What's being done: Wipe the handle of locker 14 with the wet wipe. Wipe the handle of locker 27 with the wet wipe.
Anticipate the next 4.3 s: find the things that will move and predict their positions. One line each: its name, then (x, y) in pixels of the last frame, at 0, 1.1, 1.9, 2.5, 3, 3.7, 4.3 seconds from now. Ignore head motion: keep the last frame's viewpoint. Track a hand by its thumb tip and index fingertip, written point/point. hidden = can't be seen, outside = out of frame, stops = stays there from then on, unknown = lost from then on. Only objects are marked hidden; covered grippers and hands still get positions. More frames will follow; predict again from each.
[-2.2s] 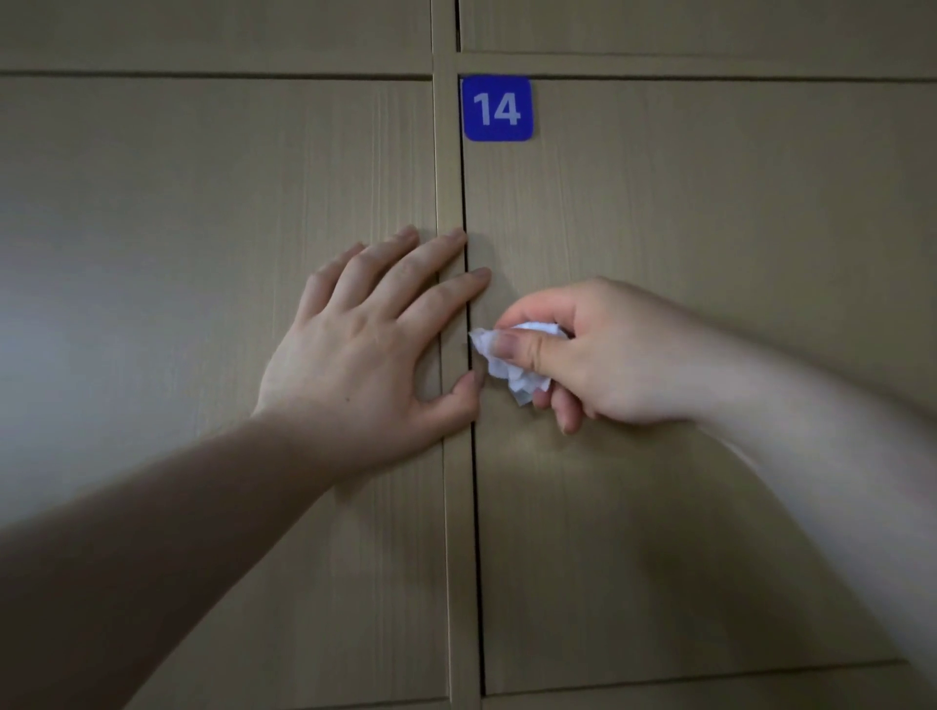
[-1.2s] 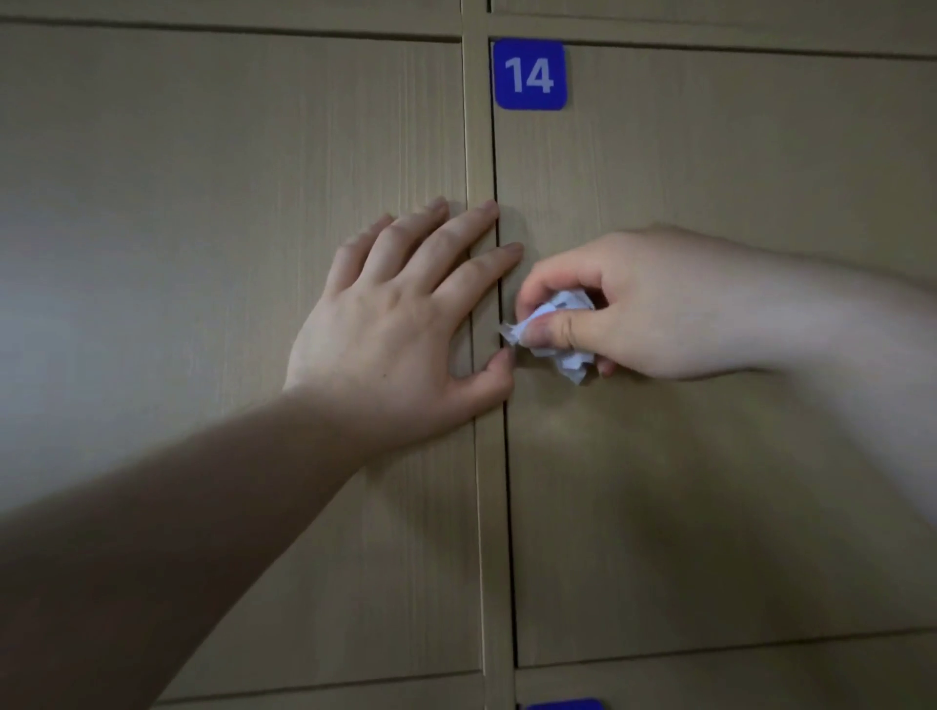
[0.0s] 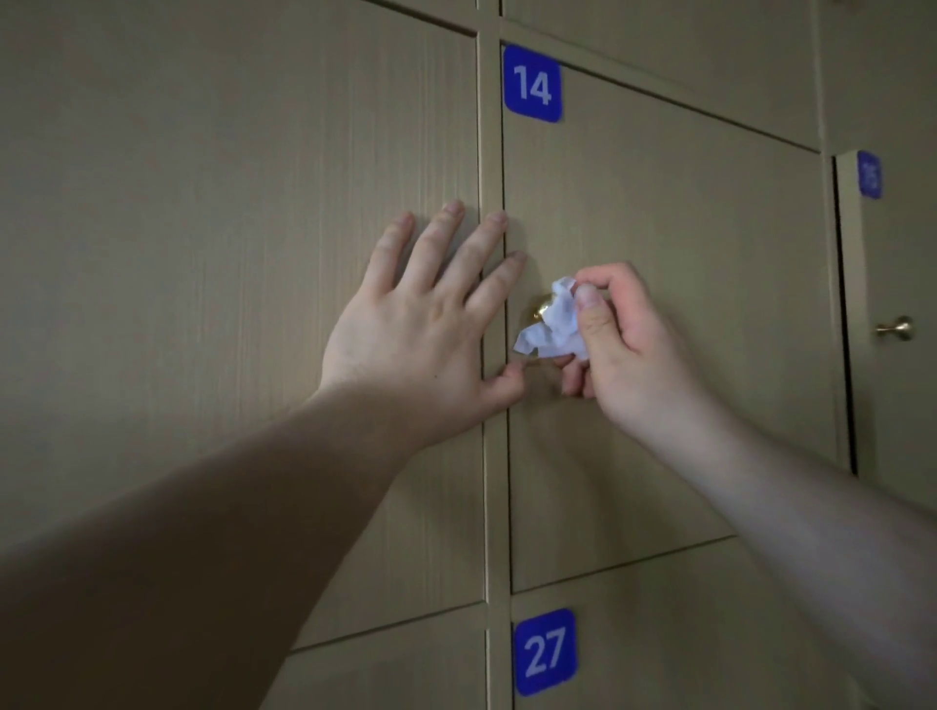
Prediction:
crumpled white wet wipe: (558, 325) (558, 344) (540, 323) (558, 361) (580, 602) outside outside
left hand: (516, 358)/(501, 247) (523, 354)/(503, 247) (525, 356)/(500, 246) (506, 458)/(495, 353) (507, 586)/(497, 484) (507, 702)/(512, 590) (511, 696)/(510, 587)
right hand: (577, 283)/(562, 298) (560, 319)/(568, 315) (552, 273)/(558, 306) (554, 337)/(567, 349) (561, 594)/(564, 594) outside outside

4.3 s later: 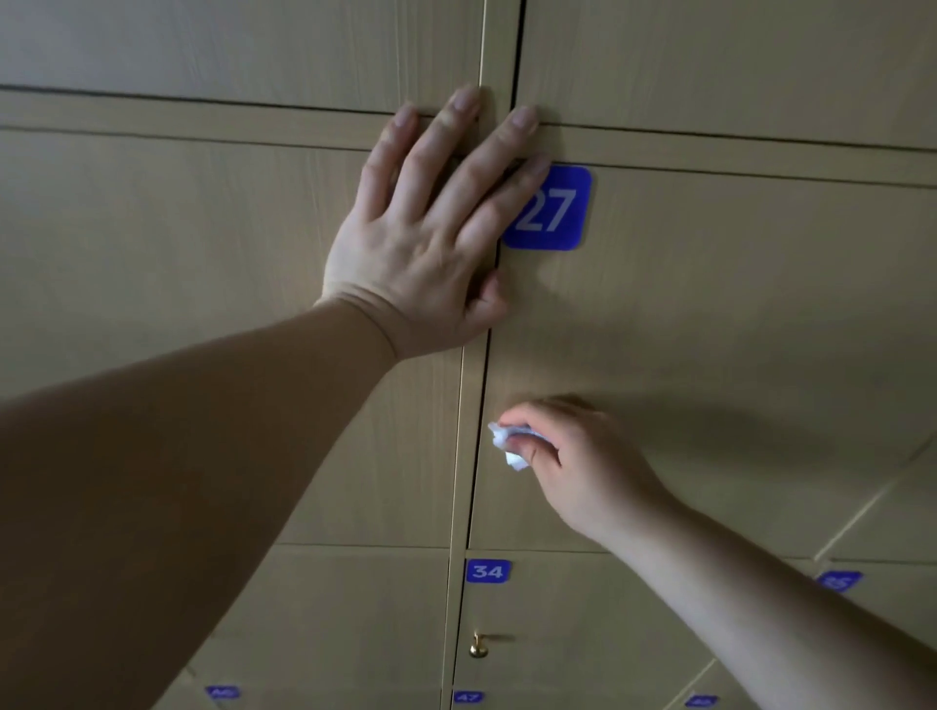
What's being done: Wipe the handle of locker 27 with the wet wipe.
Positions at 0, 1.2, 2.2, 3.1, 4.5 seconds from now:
crumpled white wet wipe: (511, 442) (521, 446) (517, 440) (508, 463) (503, 459)
right hand: (508, 434)/(502, 433) (535, 433)/(501, 417) (534, 427)/(516, 430) (528, 445)/(518, 451) (511, 440)/(511, 453)

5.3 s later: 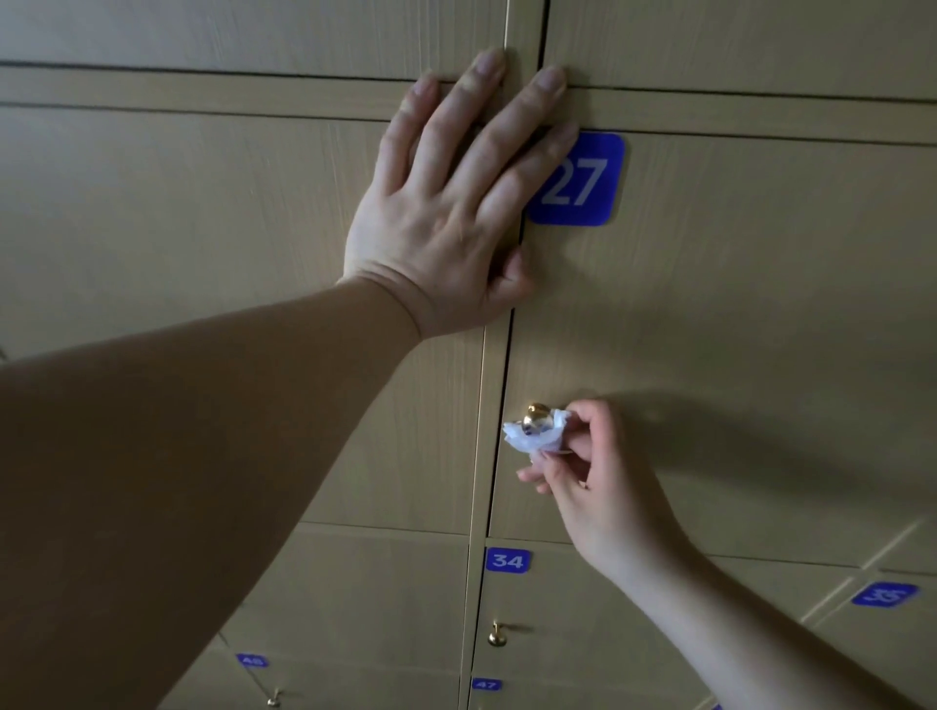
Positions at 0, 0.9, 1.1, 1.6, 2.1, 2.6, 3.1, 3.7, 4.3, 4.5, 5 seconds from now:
crumpled white wet wipe: (537, 435) (562, 428) (535, 427) (540, 430) (529, 436) (545, 423) (530, 436) (515, 429) (511, 422) (515, 421) (554, 430)
right hand: (542, 450)/(550, 430) (565, 432)/(560, 424) (538, 433)/(526, 411) (545, 418)/(531, 406) (524, 415)/(509, 419) (540, 427)/(540, 398) (545, 412)/(517, 411) (515, 413)/(516, 421) (508, 426)/(520, 435) (521, 412)/(525, 438) (560, 424)/(538, 410)

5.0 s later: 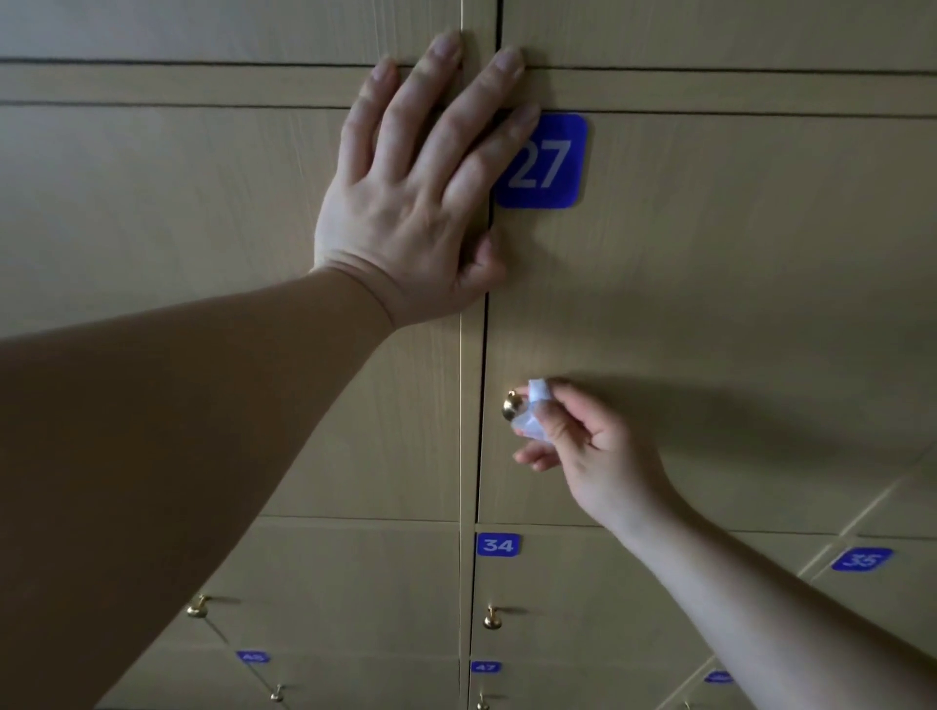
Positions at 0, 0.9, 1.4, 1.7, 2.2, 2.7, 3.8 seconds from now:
crumpled white wet wipe: (533, 413) (545, 403) (503, 407) (511, 400) (523, 405) (503, 408) (505, 413)
right hand: (538, 407)/(517, 393) (540, 405)/(537, 386) (508, 412)/(502, 398) (524, 403)/(519, 407) (540, 410)/(524, 394) (520, 394)/(498, 392) (498, 388)/(488, 405)

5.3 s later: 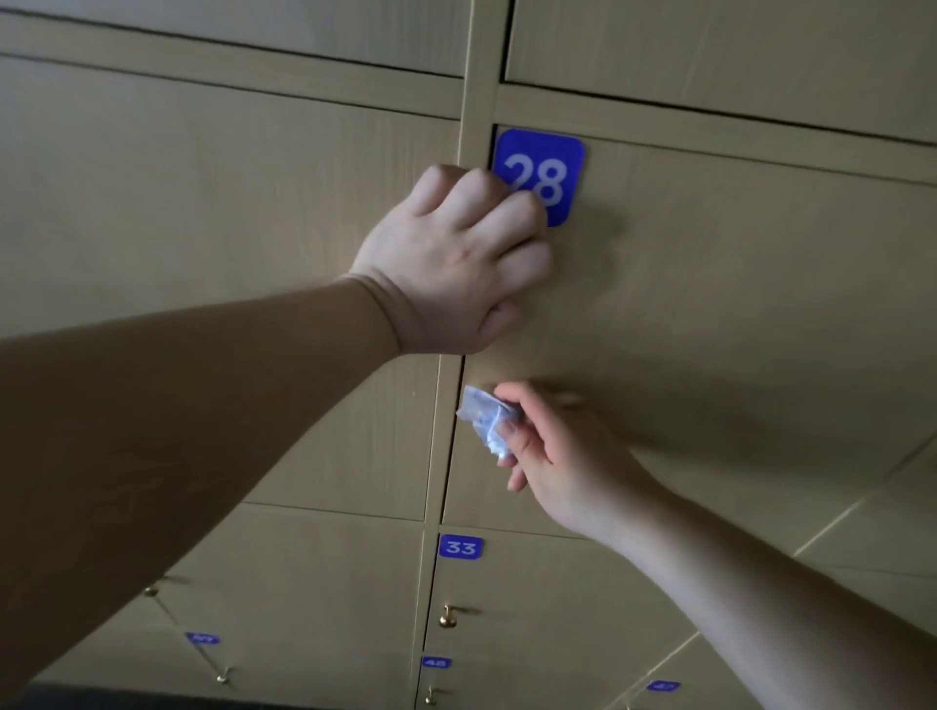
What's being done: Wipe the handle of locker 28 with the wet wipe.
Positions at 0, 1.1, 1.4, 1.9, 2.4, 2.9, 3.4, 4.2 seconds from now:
crumpled white wet wipe: (489, 420) (482, 413) (512, 413) (473, 428) (493, 422) stops
right hand: (501, 422)/(490, 412) (477, 418)/(488, 414) (530, 393)/(512, 399) (468, 410)/(481, 424) (501, 403)/(476, 398) (499, 395)/(470, 405) (471, 424)/(468, 419) (500, 414)/(487, 406)

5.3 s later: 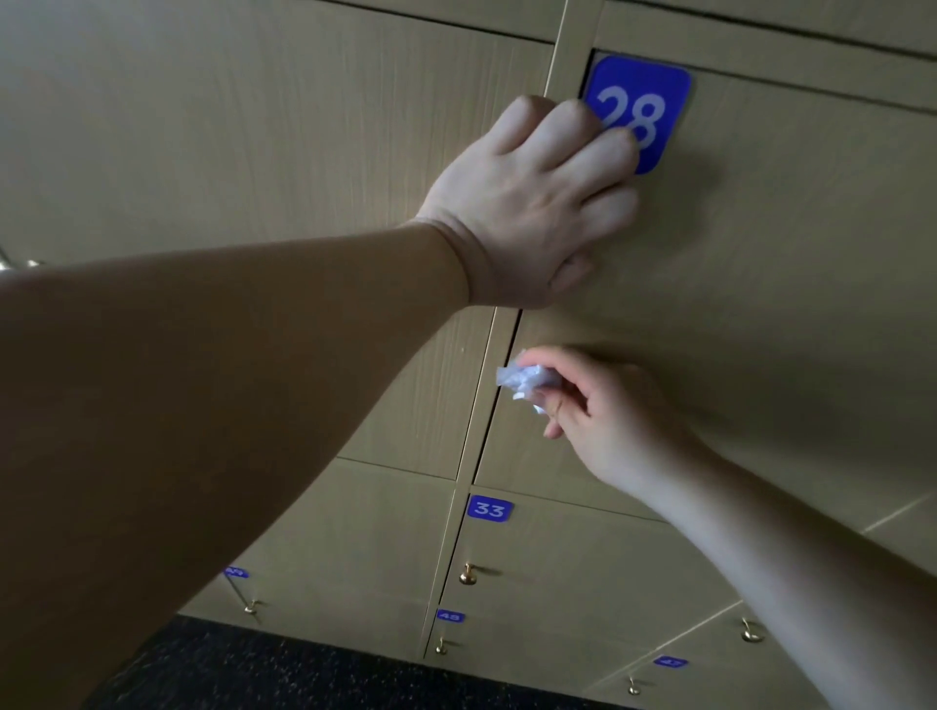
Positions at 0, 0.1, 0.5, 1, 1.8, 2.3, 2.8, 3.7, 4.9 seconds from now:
crumpled white wet wipe: (529, 382) (527, 383) (566, 379) (532, 382) (533, 383) (552, 380) (528, 378) (541, 372) (536, 378)
right hand: (532, 388)/(514, 371) (531, 383)/(517, 374) (585, 366)/(563, 365) (519, 385)/(519, 375) (517, 382)/(520, 371) (562, 392)/(552, 353) (526, 365)/(518, 370) (556, 353)/(526, 363) (543, 362)/(528, 372)

